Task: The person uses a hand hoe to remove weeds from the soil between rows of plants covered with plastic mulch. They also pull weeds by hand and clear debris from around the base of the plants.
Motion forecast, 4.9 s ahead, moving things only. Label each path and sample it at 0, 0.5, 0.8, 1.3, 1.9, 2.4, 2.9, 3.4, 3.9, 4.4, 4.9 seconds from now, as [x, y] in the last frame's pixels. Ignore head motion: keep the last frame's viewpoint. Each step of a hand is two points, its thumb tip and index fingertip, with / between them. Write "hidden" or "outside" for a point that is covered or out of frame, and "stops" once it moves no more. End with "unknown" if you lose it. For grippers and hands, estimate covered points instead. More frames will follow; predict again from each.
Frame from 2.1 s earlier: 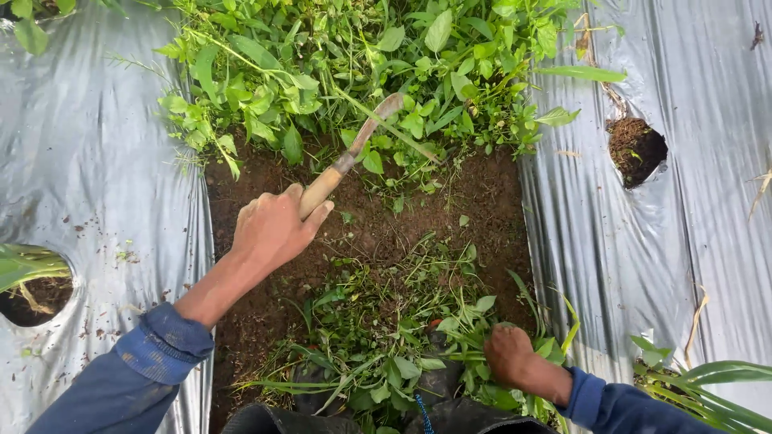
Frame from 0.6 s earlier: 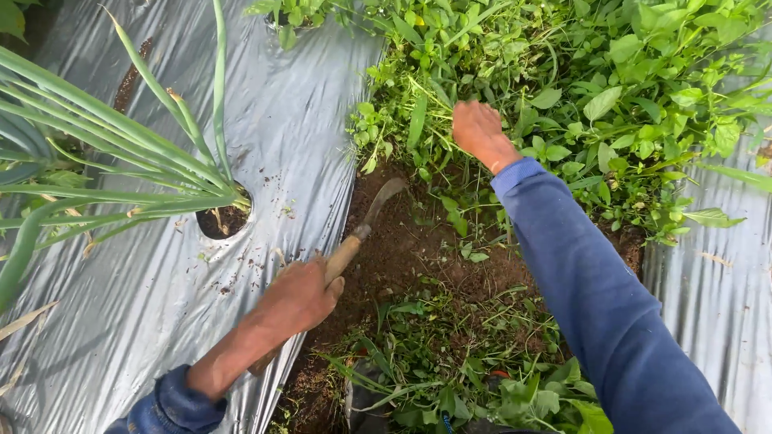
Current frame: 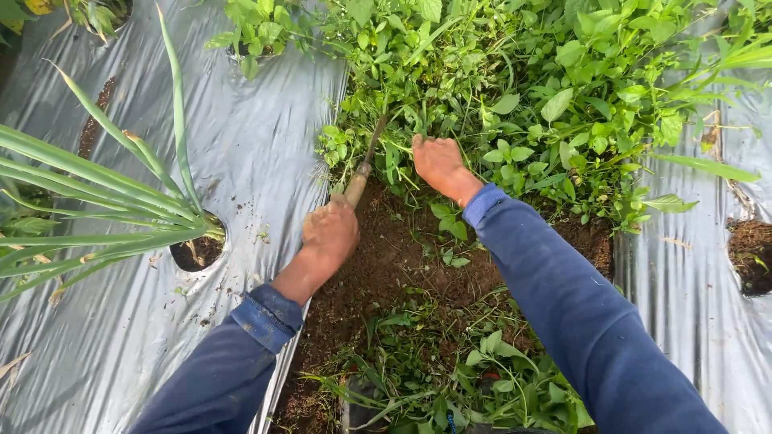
sickle with wooden handle: [357, 184] [328, 274] [309, 153] [377, 85] [377, 128] [364, 154] [356, 202] [420, 179] [481, 186] [454, 253] [436, 244]
bunch of long-stemmed weeds: [413, 149] [431, 193] [453, 223] [479, 213] hidden hidden hidden hidden hidden hidden hidden
handful of leafy weeds: hidden hidden hidden hidden [434, 112] [426, 107] [455, 231] [466, 242] hidden hidden hidden
bunch of broad-leaved weeds: hidden hidden hidden hidden hidden hidden [515, 166] [533, 161] [571, 202] [568, 232] [536, 387]
left hand: [346, 214]/[339, 211] [334, 306]/[314, 307] [321, 192]/[304, 204] [382, 116]/[371, 122] [375, 156]/[376, 116] [354, 192]/[345, 180] [357, 241]/[339, 244] [420, 220]/[399, 220] [473, 215]/[460, 215] [444, 278]/[431, 276] [428, 274]/[412, 271]
right hand: [423, 157]/[420, 143] [434, 202]/[445, 217] [461, 237]/[466, 238] [487, 233]/[487, 217] [439, 125]/[445, 60] [433, 134]/[424, 117] [464, 234]/[466, 235] [514, 183]/[503, 154] [547, 210]/[546, 196] [542, 223]/[539, 224] [520, 419]/[525, 409]

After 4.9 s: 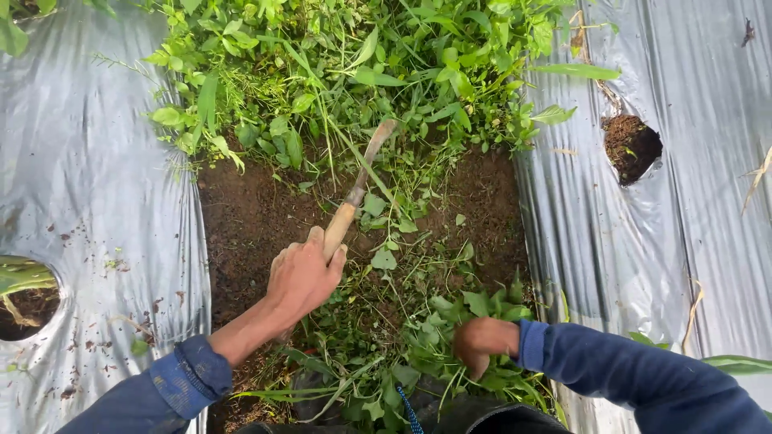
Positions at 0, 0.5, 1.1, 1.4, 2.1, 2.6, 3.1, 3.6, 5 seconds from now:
sickle with wooden handle: [344, 216] [371, 280] [352, 220] [334, 226] [304, 228] [348, 288] [326, 265] [340, 242] [381, 289]
bunch of broad-leaved weeds: [473, 325] [476, 293] hidden hidden hidden hidden hidden hidden hidden
left hand: [342, 251]/[326, 252] [349, 302]/[348, 282] [338, 252]/[319, 247] [315, 253]/[303, 237] [285, 261]/[284, 261] [322, 319]/[326, 315] [316, 299]/[312, 287] [328, 266]/[325, 263] [374, 310]/[361, 308]
right hand: [464, 360]/[468, 348] [444, 347]/[442, 308] [444, 325]/[442, 321] [475, 310]/[467, 295] [446, 322]/[457, 310] [434, 337]/[449, 336] [446, 270]/[439, 256] [458, 298]/[466, 292] [444, 323]/[458, 318]

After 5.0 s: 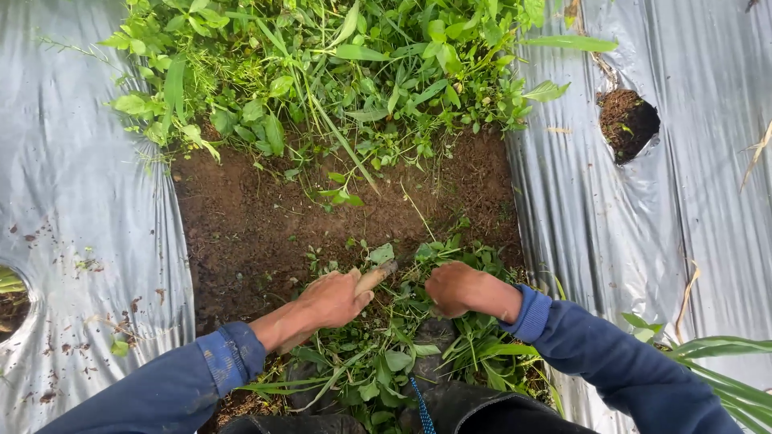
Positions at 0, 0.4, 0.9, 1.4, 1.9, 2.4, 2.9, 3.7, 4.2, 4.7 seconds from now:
sickle with wooden handle: [373, 277] [364, 274] [375, 251] [387, 269] [343, 246] [386, 244] [442, 233] [479, 210] [479, 215] [474, 208]
left hand: [366, 299]/[353, 297] [357, 300]/[347, 308] [372, 280]/[360, 283] [372, 293]/[368, 282] [333, 265]/[323, 252] [385, 258]/[372, 250] [449, 242]/[428, 231] [488, 213]/[474, 221] [491, 214]/[483, 230] [484, 205]/[476, 219]
right hand: [438, 309]/[452, 303] [435, 225]/[443, 200] [438, 260]/[443, 260] [454, 305]/[468, 300] [459, 270]/[465, 270] [500, 129]/[525, 71] [502, 81]/[504, 91] [468, 114]/[476, 117] [624, 130]/[691, 120] [626, 132]/[682, 130]

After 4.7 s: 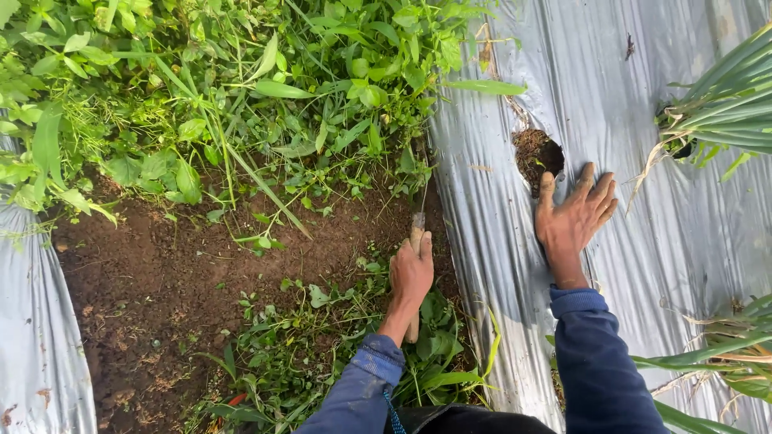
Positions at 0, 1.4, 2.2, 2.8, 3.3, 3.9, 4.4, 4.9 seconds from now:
sickle with wooden handle: [416, 235] [406, 208] [422, 248] [374, 249] [370, 253] [375, 252] [377, 256] [374, 258]
left hand: [425, 233]/[419, 246] [413, 200]/[411, 225] [432, 245]/[432, 269] [381, 241]/[397, 263] [379, 252]/[391, 275] [384, 250]/[398, 275] [385, 255]/[394, 278] [386, 261]/[389, 272]
right hand: [547, 166]/[593, 160] [544, 167]/[590, 159] [547, 169]/[591, 160] [549, 170]/[582, 156] [413, 117]/[410, 106] [404, 165]/[411, 152] [407, 204]/[413, 205] [396, 144]/[397, 136]

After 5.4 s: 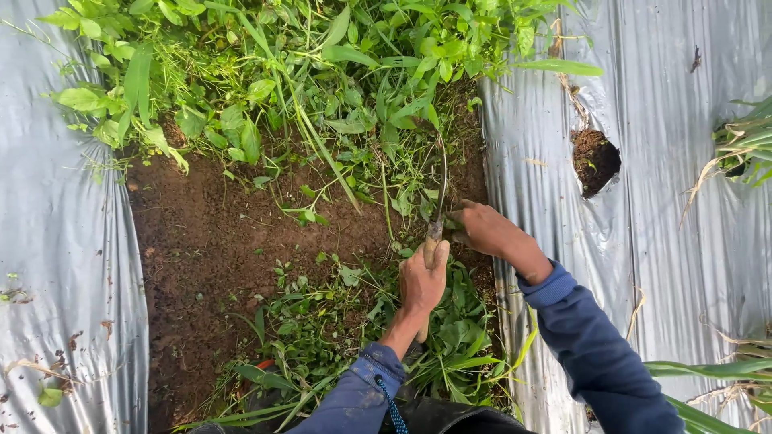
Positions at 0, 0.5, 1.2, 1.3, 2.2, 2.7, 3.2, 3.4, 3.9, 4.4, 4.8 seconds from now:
sickle with wooden handle: [432, 244] [452, 217] [456, 231] [457, 222] [459, 208] [458, 213] [451, 203] [449, 193] [445, 192] [446, 187] [445, 193]
small weed sprig: [455, 222] [557, 206] [561, 203] stops
left hand: [445, 244]/[441, 256] [461, 221]/[450, 233] [466, 223]/[449, 231] [468, 223]/[451, 229] [471, 212]/[457, 221] [469, 221]/[461, 234] [461, 210]/[454, 222] [463, 199]/[445, 204] [454, 198]/[447, 217] stops
right hand: [459, 235]/[452, 224] [538, 200]/[567, 192] [546, 195]/[565, 187] stops

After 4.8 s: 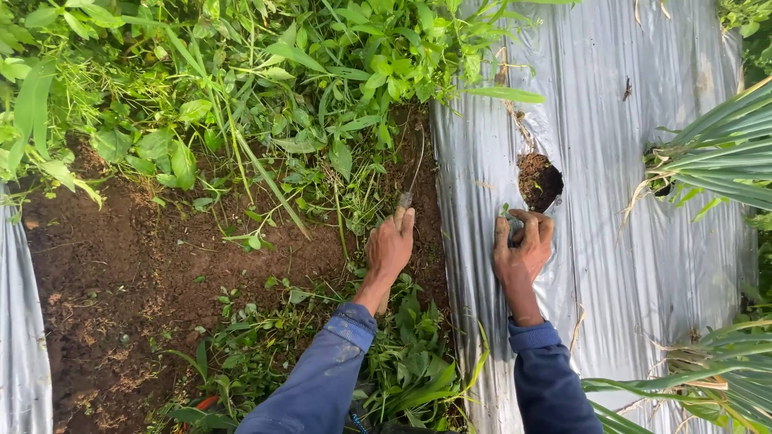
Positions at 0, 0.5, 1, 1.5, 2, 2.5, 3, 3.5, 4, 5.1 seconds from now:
sickle with wooden handle: [401, 213] [391, 220] [396, 230] [403, 247] [399, 263] [376, 222] [406, 230] [405, 294] [398, 240] [299, 310]
left hand: [410, 215]/[401, 232] [403, 223]/[398, 242] [406, 228]/[400, 244] [414, 248]/[405, 264] [409, 263]/[406, 281] [383, 228]/[379, 245] [417, 238]/[408, 253] [412, 294]/[407, 310] [395, 236]/[402, 255] [293, 318]/[281, 315]

